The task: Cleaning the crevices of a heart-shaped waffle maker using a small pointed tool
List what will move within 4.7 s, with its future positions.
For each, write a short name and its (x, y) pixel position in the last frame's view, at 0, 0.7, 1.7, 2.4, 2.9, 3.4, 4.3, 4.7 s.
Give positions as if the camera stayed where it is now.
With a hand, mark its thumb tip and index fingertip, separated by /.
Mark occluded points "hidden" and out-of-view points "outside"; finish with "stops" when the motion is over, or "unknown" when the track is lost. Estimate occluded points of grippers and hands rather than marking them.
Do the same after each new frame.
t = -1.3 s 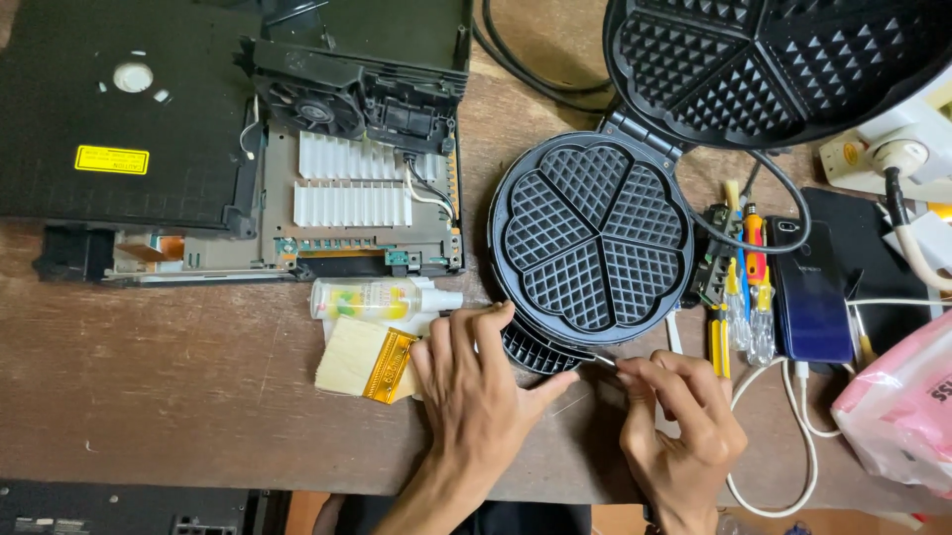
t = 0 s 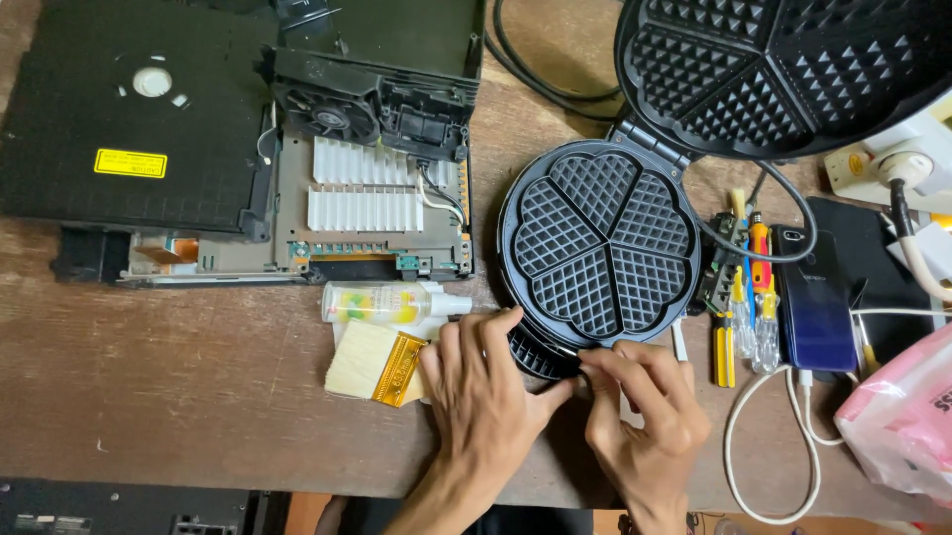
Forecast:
small pointed metal tool: (573, 354) (605, 356) (604, 355) (601, 354) (602, 355) (600, 354) (599, 354) (598, 343)
right hand: (603, 359)/(589, 356) (631, 359)/(619, 356) (627, 361)/(615, 358) (621, 360)/(613, 355) (619, 357)/(611, 353) (618, 354)/(611, 352) (615, 357)/(609, 353) (612, 343)/(608, 342)

